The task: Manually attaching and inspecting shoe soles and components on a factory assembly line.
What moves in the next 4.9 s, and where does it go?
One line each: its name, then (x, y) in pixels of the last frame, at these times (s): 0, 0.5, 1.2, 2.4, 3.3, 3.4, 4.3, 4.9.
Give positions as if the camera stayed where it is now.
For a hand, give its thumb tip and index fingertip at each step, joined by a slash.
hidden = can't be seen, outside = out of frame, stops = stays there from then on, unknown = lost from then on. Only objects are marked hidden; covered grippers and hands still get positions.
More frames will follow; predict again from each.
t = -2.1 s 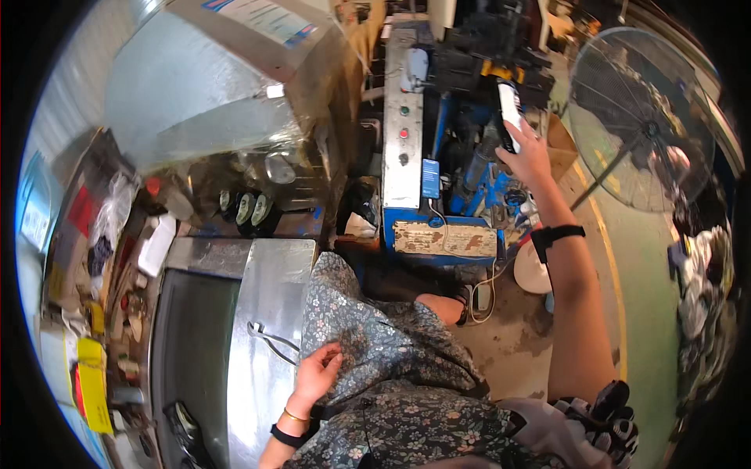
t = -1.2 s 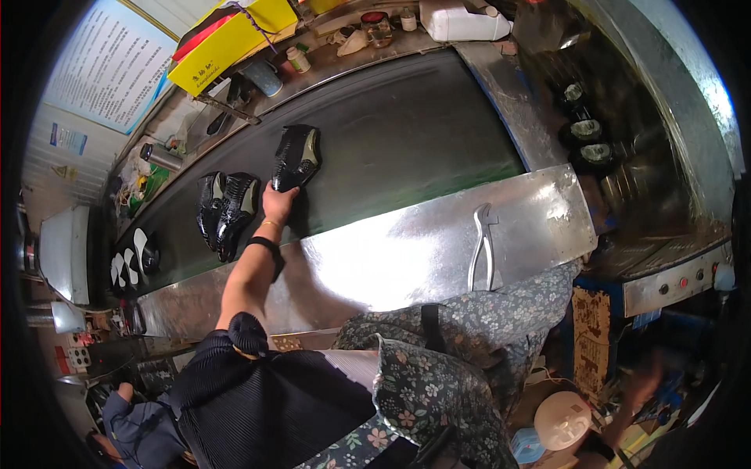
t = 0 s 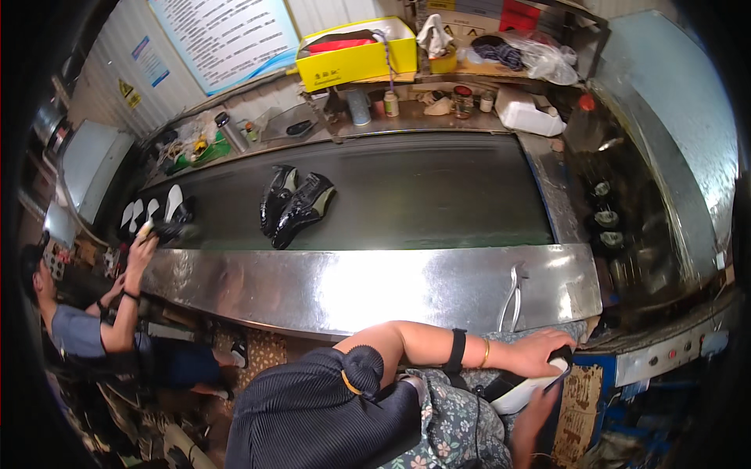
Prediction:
glossy black shoe with white bottom: (526, 382) (543, 365) (552, 364) (549, 351) (543, 373) (546, 376) (505, 282) (534, 307)
left hand: (561, 370)/(573, 345) (546, 352)/(557, 333) (544, 316)/(538, 324) (571, 315)/(563, 315) (520, 364)/(524, 332) (529, 373)/(530, 336) (456, 341)/(476, 329) (573, 387)/(580, 377)
right hand: (548, 379)/(561, 365) (542, 373)/(517, 371) (546, 365)/(549, 354) (582, 318)/(580, 313) (551, 358)/(548, 344) (554, 358)/(551, 344) unknown

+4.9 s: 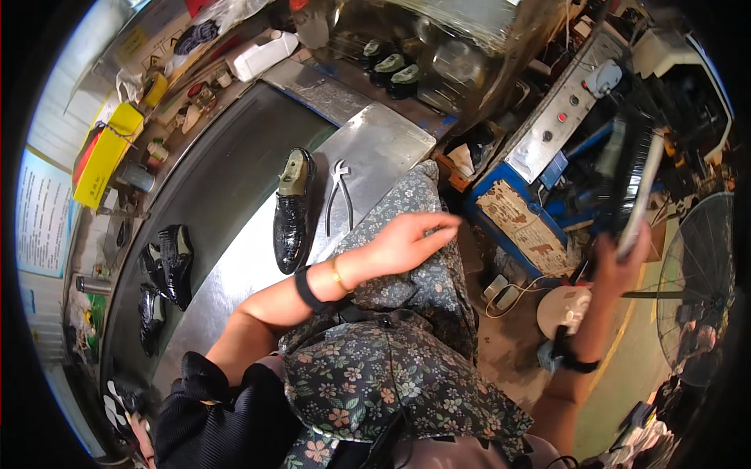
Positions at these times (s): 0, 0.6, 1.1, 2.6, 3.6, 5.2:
glossy black shoe with white bottom: (631, 190) (415, 266) (433, 202) (444, 95) stops
glossy black shoe with white bottom: (293, 211) (293, 211) (298, 191) (664, 189) (670, 159) (651, 194)
glossy black shoe with white bottom: (176, 265) (176, 265) (176, 265) (176, 265) (176, 265) (409, 249)
left hand: (447, 232)/(454, 216) (415, 227)/(426, 232) (313, 210)/(279, 183) (381, 240)/(386, 226) (332, 238)/(331, 232) (428, 199)/(429, 182)
right hand: (607, 235)/(639, 219) (445, 204)/(421, 208) (498, 230)/(481, 209) (643, 202)/(662, 187) (632, 148)/(641, 152) (425, 207)/(440, 183)

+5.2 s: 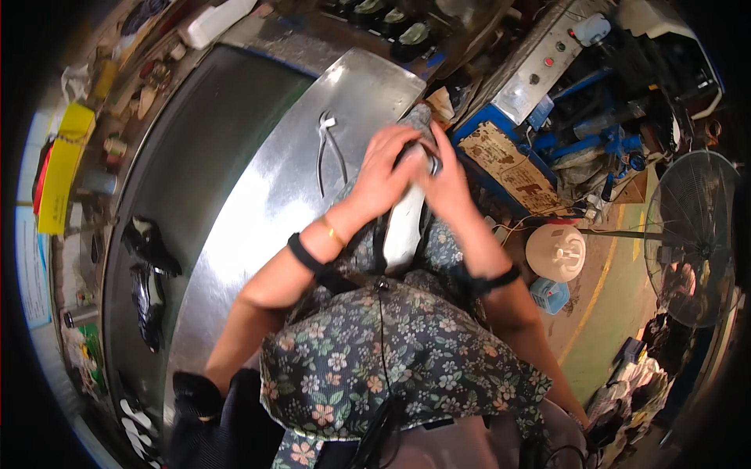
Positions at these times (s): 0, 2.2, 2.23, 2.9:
glossy black shoe with white bottom: (405, 211) (375, 207) (376, 205) (369, 195)
left hand: (414, 151)/(411, 132) (377, 111)/(389, 134) (376, 116)/(381, 136) (363, 228)/(365, 200)
right hand: (411, 160)/(422, 132) (418, 117)/(397, 132) (408, 120)/(393, 133) (400, 101)/(391, 108)

